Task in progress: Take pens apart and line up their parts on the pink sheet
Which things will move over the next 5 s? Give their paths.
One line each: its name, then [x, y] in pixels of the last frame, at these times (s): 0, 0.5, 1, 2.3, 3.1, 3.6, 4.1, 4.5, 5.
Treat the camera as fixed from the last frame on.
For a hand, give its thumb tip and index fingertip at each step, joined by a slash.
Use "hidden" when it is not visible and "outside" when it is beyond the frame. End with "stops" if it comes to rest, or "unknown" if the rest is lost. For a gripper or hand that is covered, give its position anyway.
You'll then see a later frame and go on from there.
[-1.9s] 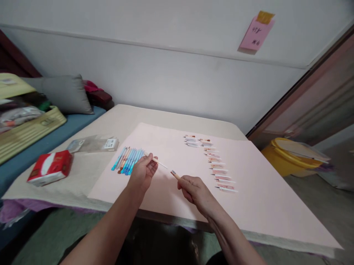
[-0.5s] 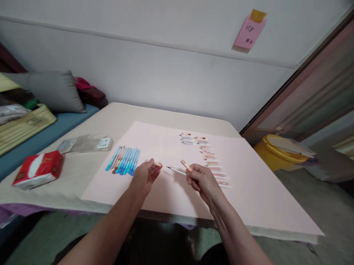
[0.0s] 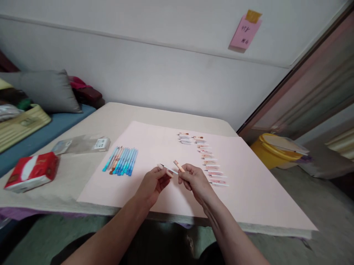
peach pen barrel with brown end: [180, 167] [173, 172] [172, 171] [183, 148] [184, 144] [183, 144] stops
peach pen front section: [164, 171] [164, 175] [168, 182] [180, 152] [182, 147] stops
white pen refill: [171, 171] [166, 173] [171, 182] [182, 151] hidden hidden hidden hidden hidden
left hand: [167, 168]/[167, 170] [166, 172]/[165, 171] [170, 176]/[170, 177] [170, 174]/[167, 171] [172, 172]/[169, 169] [170, 170]/[168, 168] [169, 168]/[166, 167] [167, 166]/[165, 166] [166, 166]/[164, 165]
right hand: [181, 174]/[181, 175] [175, 177]/[175, 179] [171, 174]/[173, 181] [185, 156]/[186, 156] [188, 150]/[187, 149] [183, 148]/[183, 148] [178, 145]/[178, 144] [178, 141]/[176, 140] [180, 145]/[177, 143]

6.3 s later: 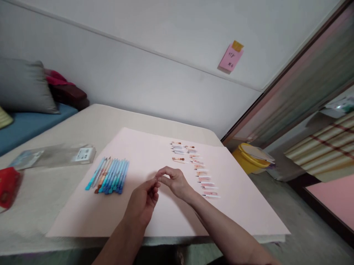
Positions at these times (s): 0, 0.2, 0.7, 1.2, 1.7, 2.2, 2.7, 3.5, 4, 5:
peach pen barrel with brown end: [178, 158] [178, 158] [177, 158] [169, 164] [162, 172] [163, 172] [181, 157] stops
left hand: [156, 180]/[157, 179] [155, 177]/[156, 175] [156, 175]/[157, 174] [155, 169]/[157, 171] [154, 171]/[157, 170] [150, 169]/[153, 165] [160, 178]/[163, 172] [160, 177]/[162, 174] [160, 178]/[163, 175] [163, 191]/[163, 194]
right hand: [160, 177]/[158, 176] [176, 161]/[173, 160] [182, 159]/[181, 160] [176, 164]/[173, 166] [170, 174]/[166, 175] [167, 175]/[165, 176] [188, 159]/[186, 160] [183, 159]/[183, 159] [181, 158]/[181, 159] [171, 206]/[171, 201]

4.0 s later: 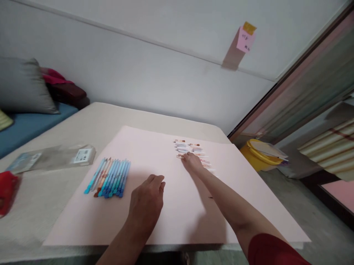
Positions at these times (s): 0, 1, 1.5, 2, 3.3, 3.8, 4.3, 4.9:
blue pen barrel: hidden hidden hidden hidden [169, 204] [173, 210] [170, 211] [183, 225]
light blue pen front section: hidden hidden hidden hidden [161, 182] [159, 187] [157, 189] [166, 191]
left hand: [162, 183]/[165, 179] [165, 197]/[165, 199] [154, 197]/[152, 197] [130, 183]/[128, 185] [161, 184]/[163, 182] [162, 188]/[163, 186] [163, 189]/[162, 194] [168, 190]/[170, 191]
right hand: [185, 158]/[185, 158] [175, 214]/[174, 207] [179, 225]/[175, 216] [184, 227]/[181, 223] [174, 211]/[169, 207] [171, 200]/[171, 210] [168, 207]/[168, 212] [175, 203]/[171, 215]

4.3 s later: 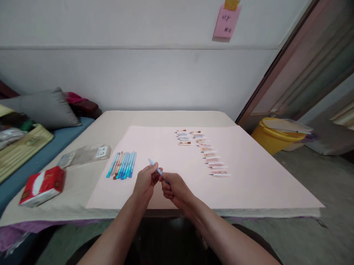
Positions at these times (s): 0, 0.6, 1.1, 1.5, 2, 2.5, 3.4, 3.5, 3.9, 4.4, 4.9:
blue pen barrel: [165, 179] [173, 185] [172, 185] [165, 174] [174, 183] [175, 184] [176, 185] [176, 184] [178, 186] [182, 183] [181, 179]
light blue pen front section: [153, 164] [158, 163] [159, 164] [158, 164] [160, 162] [160, 164] [156, 164] [156, 164] [154, 166] [147, 164] [157, 170]
white pen refill: hidden hidden hidden hidden hidden hidden hidden hidden [166, 175] [160, 171] [165, 178]
left hand: [158, 164]/[158, 168] [160, 163]/[163, 164] [159, 163]/[164, 161] [161, 163]/[162, 167] [162, 164]/[165, 165] [162, 164]/[164, 166] [160, 163]/[161, 167] [159, 162]/[161, 167] [157, 162]/[157, 168] [150, 161]/[150, 164] [158, 166]/[157, 167]
right hand: [163, 176]/[162, 179] [165, 170]/[162, 178] [165, 174]/[163, 181] [164, 175]/[163, 183] [167, 173]/[166, 180] [168, 173]/[166, 179] [169, 175]/[167, 181] [169, 175]/[167, 181] [170, 177]/[167, 182] [174, 172]/[171, 178] [177, 168]/[174, 168]

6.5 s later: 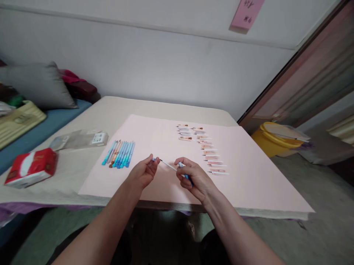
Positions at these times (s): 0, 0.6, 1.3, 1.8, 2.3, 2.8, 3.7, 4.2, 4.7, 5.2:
blue pen barrel: [185, 172] [181, 167] [177, 168] [176, 167] [175, 168] [176, 165] [190, 141] [184, 140] [186, 144] [182, 143]
light blue pen front section: [154, 160] [158, 162] [164, 166] [164, 166] [163, 166] [164, 167] [183, 147] stops
white pen refill: [170, 166] [169, 165] [168, 168] [168, 168] [167, 168] [169, 167] [185, 147] stops
left hand: [153, 155]/[152, 156] [161, 160]/[162, 161] [167, 168]/[167, 167] [168, 168]/[167, 167] [169, 169]/[169, 168] [168, 166]/[168, 167] [172, 162]/[171, 162] [172, 162]/[171, 161] [170, 160]/[169, 160] [169, 159]/[168, 159]
right hand: [180, 173]/[177, 164] [178, 173]/[174, 164] [175, 173]/[169, 171] [173, 171]/[173, 172] [171, 173]/[171, 173] [172, 171]/[172, 169] [189, 145]/[189, 145] [185, 143]/[184, 143] stops

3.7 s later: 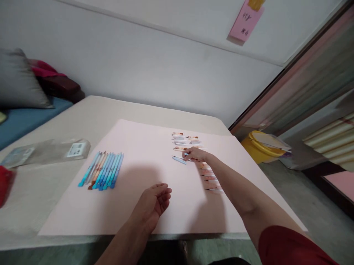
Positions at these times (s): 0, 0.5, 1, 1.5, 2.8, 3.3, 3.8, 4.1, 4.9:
blue pen barrel: [186, 155] [179, 152] [182, 157] [178, 155] [172, 152] [162, 173] [159, 176] [167, 186] [170, 194]
left hand: [168, 186]/[166, 184] [168, 187]/[166, 184] [167, 185]/[165, 184] [165, 184]/[163, 182] [164, 182]/[162, 181] [144, 172]/[147, 170] [144, 173]/[144, 168] [150, 181]/[149, 169] [154, 185]/[154, 178]
right hand: [185, 160]/[185, 159] [181, 155]/[179, 156] [180, 153]/[179, 154] [178, 155]/[179, 156] [172, 153]/[169, 151] [161, 170]/[151, 169] [158, 176]/[149, 172] [165, 184]/[159, 178] [169, 192]/[164, 187]

